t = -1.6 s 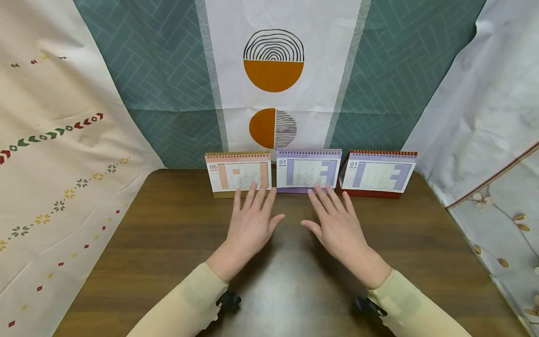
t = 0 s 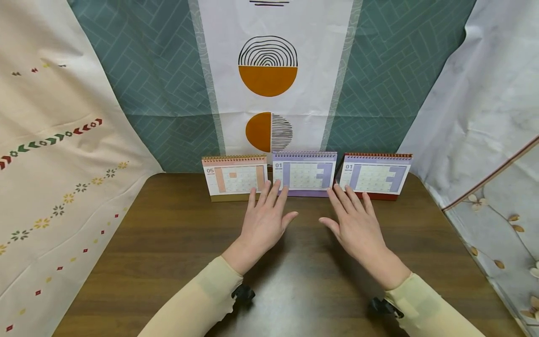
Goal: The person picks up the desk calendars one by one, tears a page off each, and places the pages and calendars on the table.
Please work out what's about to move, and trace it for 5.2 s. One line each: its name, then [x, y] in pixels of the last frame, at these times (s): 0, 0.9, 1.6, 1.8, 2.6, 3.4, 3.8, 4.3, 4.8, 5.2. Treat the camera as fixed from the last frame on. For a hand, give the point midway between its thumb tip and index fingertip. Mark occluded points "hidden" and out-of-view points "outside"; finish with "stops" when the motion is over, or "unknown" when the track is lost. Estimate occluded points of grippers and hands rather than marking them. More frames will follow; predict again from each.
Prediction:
right hand: [323, 206] [339, 205] [353, 203] [359, 201] [380, 195] [393, 189] [398, 187] [403, 182] [400, 180] [395, 181]

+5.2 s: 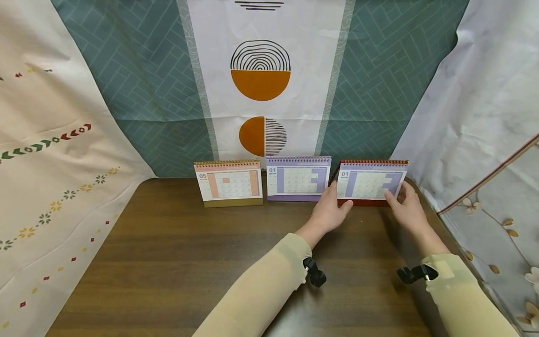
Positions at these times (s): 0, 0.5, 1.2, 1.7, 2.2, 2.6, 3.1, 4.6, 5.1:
desk calendar with red base: [371, 183] [377, 192] [382, 200] [376, 205] [350, 207] [324, 208] [302, 201] [289, 189] [289, 189]
left hand: [341, 191] [345, 196] [347, 202] [339, 206] [312, 210] [288, 212] [267, 208] [258, 203] [258, 203]
right hand: [390, 185] [399, 198] [408, 207] [405, 211] [381, 212] [354, 208] [335, 196] [324, 196] [325, 195]

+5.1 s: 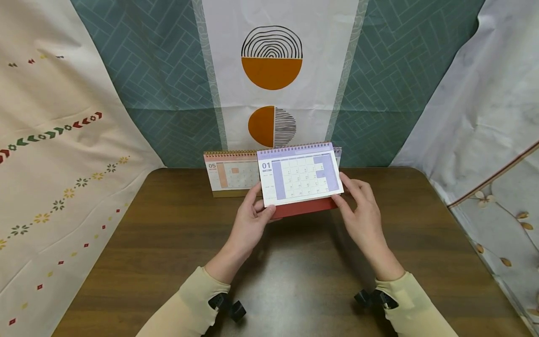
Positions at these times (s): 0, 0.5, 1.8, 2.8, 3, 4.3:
desk calendar with red base: [301, 180] [301, 182] [302, 185] [303, 188] stops
right hand: [335, 187] [335, 188] [335, 187] [306, 187] [302, 188] [297, 183]

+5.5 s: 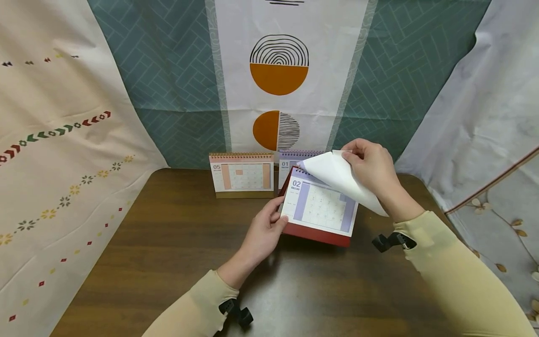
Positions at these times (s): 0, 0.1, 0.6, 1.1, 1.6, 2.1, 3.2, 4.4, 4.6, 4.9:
desk calendar with red base: [320, 206] [320, 206] [318, 204] [319, 204] [320, 203] [319, 202] [305, 197] stops
purple and white January calendar page: [339, 176] [340, 176] [333, 176] [338, 172] [363, 161] [399, 156] [443, 165] [402, 208] [405, 217] [412, 224]
left hand: [286, 207] [286, 207] [284, 208] [285, 208] [285, 209] [283, 209] [274, 206] stops
right hand: [342, 153] [342, 152] [336, 158] [334, 163] [366, 138] [409, 132] [444, 148] [418, 214] [420, 218] [413, 224]

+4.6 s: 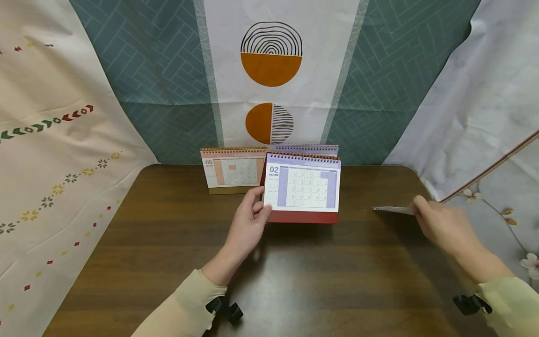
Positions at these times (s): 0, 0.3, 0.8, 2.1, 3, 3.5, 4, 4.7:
desk calendar with red base: [302, 188] [302, 189] [303, 188] [317, 193] [327, 197] [338, 199] [352, 197] [376, 196]
purple and white January calendar page: [400, 210] [407, 217] [419, 228] [428, 237] stops
left hand: [268, 198] [268, 198] [268, 198] [283, 202] [294, 204] [303, 204] [315, 204] [337, 205]
right hand: [415, 211] [409, 217] [414, 245] [383, 227] [355, 214] [361, 218] [377, 216] [404, 212]

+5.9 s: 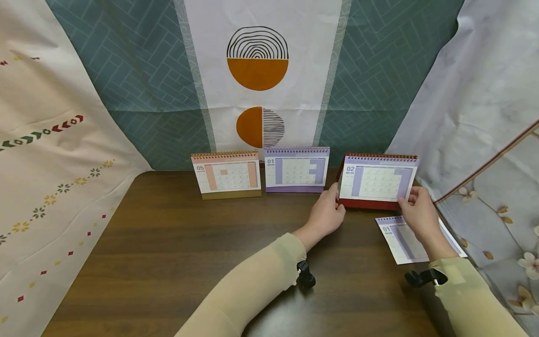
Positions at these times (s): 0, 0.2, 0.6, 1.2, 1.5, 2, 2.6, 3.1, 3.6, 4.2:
desk calendar with red base: [377, 182] [377, 181] [371, 178] [371, 176] [369, 174] stops
left hand: [338, 194] [338, 195] [338, 196] [336, 194] [335, 193] [335, 192] [335, 193] [325, 195] [298, 191] [273, 187]
right hand: [404, 193] [402, 191] [392, 189] [389, 190] [385, 187] [383, 186] [390, 185] [379, 188] [358, 189] [336, 188]

